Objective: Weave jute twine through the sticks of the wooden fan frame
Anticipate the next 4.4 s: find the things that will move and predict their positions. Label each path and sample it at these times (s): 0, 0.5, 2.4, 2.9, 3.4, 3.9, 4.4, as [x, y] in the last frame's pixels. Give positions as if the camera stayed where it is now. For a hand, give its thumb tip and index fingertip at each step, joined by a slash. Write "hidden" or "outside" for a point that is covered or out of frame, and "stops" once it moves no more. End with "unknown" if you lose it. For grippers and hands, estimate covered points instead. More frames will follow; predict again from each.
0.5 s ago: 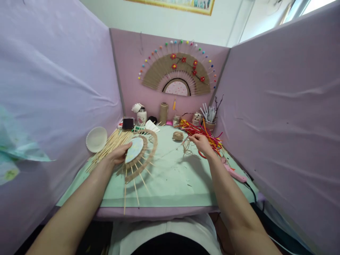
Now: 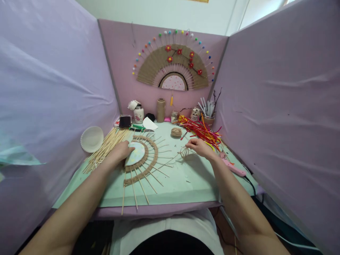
loose jute twine strand: [184, 152] [186, 152] [183, 165] [179, 156] [193, 145] [184, 150] [183, 156]
left hand: [135, 147]/[132, 146] [187, 155]/[184, 157] [181, 159]/[173, 163] [180, 154]/[176, 163] [173, 170]/[170, 174] [170, 185]/[170, 183] [182, 196]/[182, 187]
right hand: [185, 144]/[188, 148] [185, 142]/[187, 145] [271, 158]/[261, 151] [180, 154]/[180, 154] [215, 114]/[217, 116] [206, 107]/[206, 107] [189, 133]/[188, 134]

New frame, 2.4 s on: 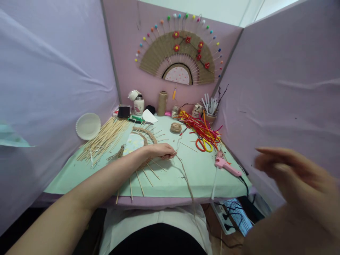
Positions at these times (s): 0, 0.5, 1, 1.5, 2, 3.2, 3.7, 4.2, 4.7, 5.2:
loose jute twine strand: [180, 160] [176, 152] [190, 142] [181, 146] [180, 152] [186, 143] [197, 160] [202, 181] [207, 173] [179, 167]
left hand: [179, 154]/[170, 158] [178, 149]/[173, 158] [169, 164]/[166, 169] [165, 180]/[164, 177] [176, 191]/[176, 182] [187, 142]/[186, 150] [173, 217]/[170, 218] [152, 244]/[148, 250] [180, 239]/[179, 225] [168, 137]/[169, 138]
right hand: [274, 161]/[264, 153] [178, 149]/[177, 149] [218, 112]/[219, 114] [209, 104]/[210, 104] [189, 129]/[188, 130] [196, 120]/[198, 123] [211, 103]/[215, 106] unknown

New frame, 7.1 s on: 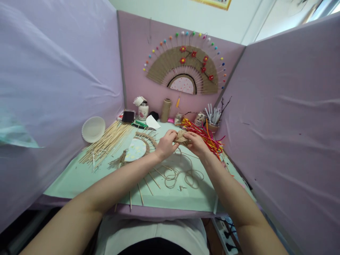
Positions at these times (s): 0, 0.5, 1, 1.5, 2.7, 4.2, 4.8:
wooden stick fan frame: [147, 149] [147, 149] [147, 149] [147, 149] [136, 139] [159, 139] [153, 131]
loose jute twine strand: [184, 177] [184, 177] [184, 178] [179, 177] [180, 178] [173, 182] [171, 169]
small jute twine ball: [181, 137] [184, 135] [191, 119] [180, 126] [175, 125] stops
left hand: [176, 143]/[177, 141] [179, 143]/[181, 141] [200, 151]/[195, 147] [145, 139]/[144, 136] [127, 127]/[131, 126] [149, 135]/[153, 132] [145, 132]/[148, 128]
right hand: [183, 134]/[184, 134] [186, 127]/[186, 130] [193, 112]/[189, 115] [172, 126]/[174, 129] [178, 132]/[179, 129] [173, 141]/[168, 142] [178, 145]/[178, 144]

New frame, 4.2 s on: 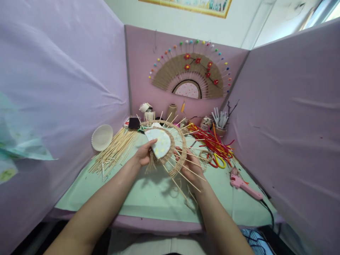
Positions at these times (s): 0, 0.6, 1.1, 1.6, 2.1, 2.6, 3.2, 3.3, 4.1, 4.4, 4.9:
wooden stick fan frame: [172, 146] [164, 138] [164, 137] [164, 139] [168, 141] [170, 145] [170, 147] [170, 147] [169, 153] [166, 150] [164, 156]
loose jute twine strand: [186, 191] [182, 177] [181, 169] [179, 173] [183, 182] [182, 186] [181, 187] [181, 187] [200, 160] [185, 188] [186, 187]
left hand: [158, 141]/[162, 138] [154, 138]/[156, 134] [154, 138]/[155, 135] [154, 139]/[156, 136] [156, 141]/[160, 138] [157, 147]/[163, 142] [158, 146]/[164, 146] [159, 146]/[164, 146] [165, 167]/[176, 168] [166, 163]/[173, 160] [160, 172]/[162, 163]
right hand: [185, 147]/[179, 149] [190, 151]/[189, 150] [179, 151]/[177, 154] [179, 152]/[179, 152] [181, 149]/[182, 146] [185, 148]/[186, 149] [186, 151]/[183, 149] [186, 150]/[184, 148] [183, 152]/[179, 152] [181, 153]/[179, 153] [183, 164]/[185, 169]

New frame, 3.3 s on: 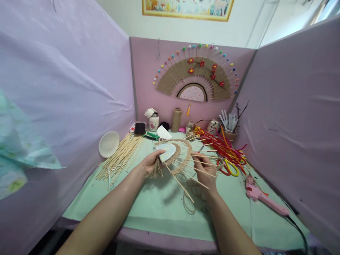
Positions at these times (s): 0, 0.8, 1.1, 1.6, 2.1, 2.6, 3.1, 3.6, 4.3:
wooden stick fan frame: [177, 153] [176, 159] [172, 156] [170, 162] [172, 164] [174, 164] [185, 162] [175, 164] [179, 169]
loose jute twine strand: [190, 198] [210, 168] [195, 200] [196, 199] [212, 198] [218, 201] [214, 183] [216, 182] [220, 186]
left hand: [165, 152]/[170, 151] [172, 175]/[184, 175] [173, 171]/[181, 167] [167, 180]/[169, 170] [168, 184]/[171, 172] [171, 187]/[172, 177] [167, 201]/[176, 194] [158, 201]/[170, 190] [157, 212]/[167, 207]
right hand: [194, 157]/[191, 154] [191, 159]/[187, 158] [189, 160]/[186, 160] [192, 171]/[194, 177] [211, 177]/[211, 181] [213, 176]/[213, 178] [205, 173]/[208, 183] [211, 174]/[215, 182] [217, 173]/[215, 175]

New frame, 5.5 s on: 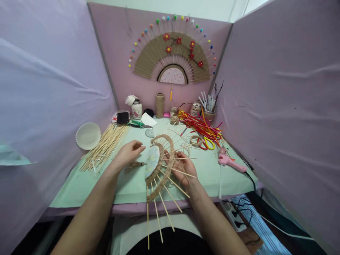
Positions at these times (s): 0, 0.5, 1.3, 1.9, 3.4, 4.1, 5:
wooden stick fan frame: [161, 163] [163, 158] [160, 159] [151, 153] [158, 166] [158, 167] [160, 169]
loose jute twine strand: [186, 147] [186, 146] [183, 159] [193, 159] [189, 158] [198, 156] [190, 150]
left hand: [147, 147]/[144, 145] [154, 147]/[150, 143] [149, 144]/[152, 143] [141, 142]/[145, 140] [149, 152]/[155, 148] [150, 153]/[155, 149] [151, 154]/[158, 152]
right hand: [178, 152]/[180, 155] [179, 152]/[180, 152] [180, 152]/[180, 155] [190, 153]/[190, 154] [188, 152]/[187, 153] [206, 149]/[204, 147] [186, 147]/[186, 147]

